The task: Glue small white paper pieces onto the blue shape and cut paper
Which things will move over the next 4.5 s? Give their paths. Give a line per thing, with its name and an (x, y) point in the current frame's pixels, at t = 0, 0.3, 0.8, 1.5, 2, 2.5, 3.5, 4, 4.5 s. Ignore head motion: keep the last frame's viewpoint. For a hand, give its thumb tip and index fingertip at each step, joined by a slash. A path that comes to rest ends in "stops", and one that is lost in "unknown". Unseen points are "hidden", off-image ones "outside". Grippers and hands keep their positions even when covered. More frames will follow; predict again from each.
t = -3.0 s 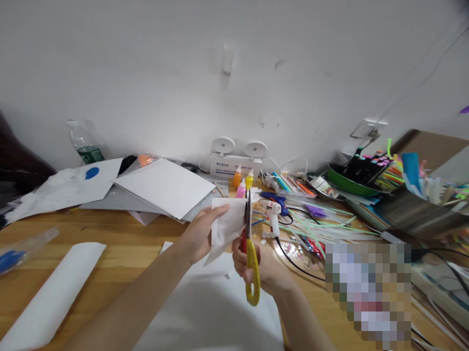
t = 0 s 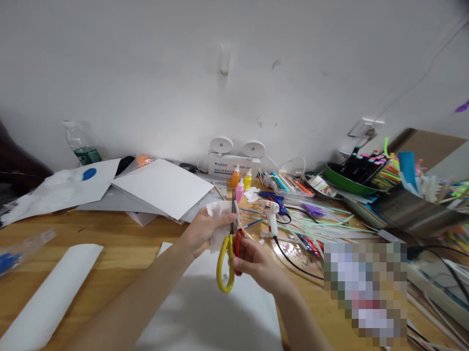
scissors with yellow and red handles: (232, 240) (232, 240) (235, 240) (245, 242) (246, 244) (247, 244) (247, 245) (248, 246) (256, 242)
small white paper piece: (221, 220) (220, 222) (222, 220) (225, 224) (224, 227) (224, 229) (225, 227) (226, 231) (226, 235)
left hand: (237, 216)/(238, 210) (239, 218)/(237, 214) (238, 217)/(236, 211) (235, 212)/(237, 216) (235, 213)/(237, 216) (235, 213)/(237, 216) (237, 214)/(236, 219) (237, 217)/(239, 221) (238, 218)/(240, 220)
right hand: (232, 261)/(230, 253) (228, 263)/(232, 256) (225, 267)/(232, 249) (233, 249)/(231, 250) (233, 246)/(234, 255) (234, 244)/(236, 256) (249, 245)/(234, 254) (254, 248)/(235, 261) unknown

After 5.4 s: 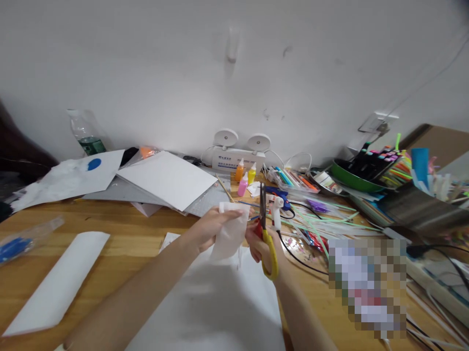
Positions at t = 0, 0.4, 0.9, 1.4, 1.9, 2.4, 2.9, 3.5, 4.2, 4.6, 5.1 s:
scissors with yellow and red handles: (265, 232) (293, 225) (280, 221) (236, 242) (229, 239) (224, 242) (225, 243) (230, 242) (233, 247) (230, 249) (234, 245)
small white paper piece: (231, 228) (259, 220) (244, 217) (234, 203) (226, 202) (222, 201) (220, 202) (224, 204) (203, 190) (210, 194) (219, 199)
left hand: (244, 212)/(249, 209) (260, 232)/(265, 234) (250, 212)/(256, 210) (235, 206)/(233, 209) (227, 200)/(235, 208) (225, 195)/(231, 189) (225, 196)/(232, 190) (224, 199)/(228, 197) (204, 187)/(206, 176) unknown
right hand: (248, 229)/(248, 235) (273, 216)/(276, 222) (266, 214)/(262, 220) (225, 244)/(225, 231) (228, 250)/(224, 238) (223, 259)/(218, 243) (221, 258)/(223, 252) (226, 257)/(227, 248) (220, 245)/(219, 251) (218, 248)/(220, 259) (222, 245)/(224, 259)

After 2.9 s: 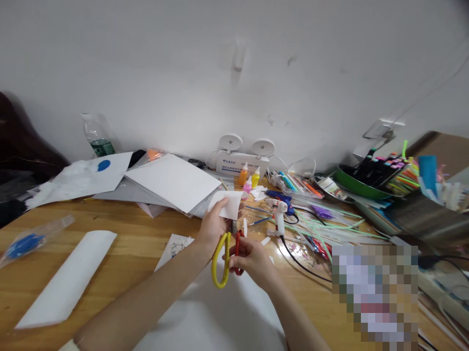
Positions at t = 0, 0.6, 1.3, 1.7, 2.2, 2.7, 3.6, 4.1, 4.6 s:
scissors with yellow and red handles: (229, 246) (234, 244) (237, 250) (235, 251) (239, 247) stops
small white paper piece: (226, 205) (229, 206) (210, 192) (216, 196) (225, 202) stops
left hand: (230, 198)/(237, 193) (229, 202)/(233, 200) (211, 189)/(212, 179) unknown
right hand: (225, 260)/(228, 255) (230, 259)/(231, 251) (225, 247)/(223, 254) (223, 250)/(224, 261) (226, 247)/(228, 261) (227, 246)/(227, 258) (229, 246)/(232, 271) (230, 246)/(234, 274) (230, 244)/(232, 264)

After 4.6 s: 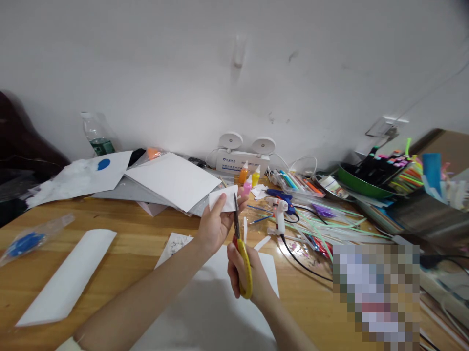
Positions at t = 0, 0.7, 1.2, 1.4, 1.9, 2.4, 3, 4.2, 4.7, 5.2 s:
scissors with yellow and red handles: (240, 244) (243, 248) (245, 244) (245, 243) (247, 246) (249, 247) (249, 247) (251, 246) stops
small white paper piece: (224, 199) (226, 201) (227, 200) (227, 200) (230, 203) (232, 204) (232, 205) (233, 205) (234, 205) (237, 207)
left hand: (229, 194)/(236, 188) (232, 196)/(239, 189) (233, 196)/(239, 189) (233, 196)/(240, 187) (236, 199)/(244, 191) (238, 200)/(246, 193) (238, 201)/(245, 193) (239, 202)/(246, 195) (239, 201)/(247, 191) (245, 207)/(254, 202)
right hand: (229, 243)/(231, 263) (243, 246)/(229, 258) (239, 246)/(229, 250) (237, 246)/(229, 248) (246, 243)/(232, 251) (251, 244)/(232, 257) (251, 243)/(236, 263) (257, 240)/(235, 257) (255, 240)/(233, 256) (256, 239)/(237, 253)

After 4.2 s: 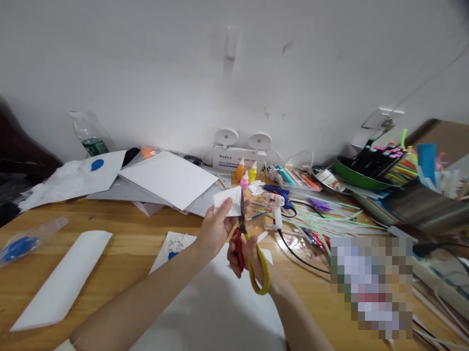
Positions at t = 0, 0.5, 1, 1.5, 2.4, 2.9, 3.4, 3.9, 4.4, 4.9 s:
left hand: (233, 199)/(241, 192) (234, 198)/(241, 188) (239, 203)/(248, 198) (243, 205)/(250, 198) (222, 190)/(236, 185) (223, 190)/(234, 184) (223, 190)/(239, 184) (224, 191)/(237, 185) (227, 194)/(237, 189) (227, 194)/(238, 188)
right hand: (252, 236)/(231, 254) (251, 236)/(230, 253) (251, 236)/(233, 250) (248, 237)/(237, 257) (249, 241)/(236, 258) (246, 241)/(238, 261) (245, 242)/(239, 261) (250, 241)/(237, 256) (249, 239)/(235, 253) (250, 240)/(239, 262)

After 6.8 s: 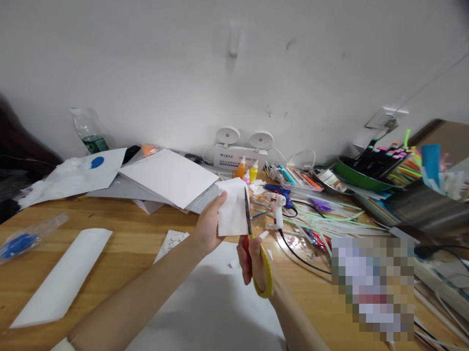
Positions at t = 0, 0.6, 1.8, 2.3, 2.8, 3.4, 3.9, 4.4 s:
small white paper piece: (233, 208) (228, 207) (231, 209) (232, 211) (235, 212) (231, 214) (232, 217) (234, 217)
right hand: (252, 239)/(245, 265) (248, 241)/(244, 265) (249, 240)/(247, 267) (252, 241)/(239, 258) (252, 241)/(246, 269) (251, 241)/(248, 267) (252, 241)/(241, 260) (254, 240)/(249, 276)

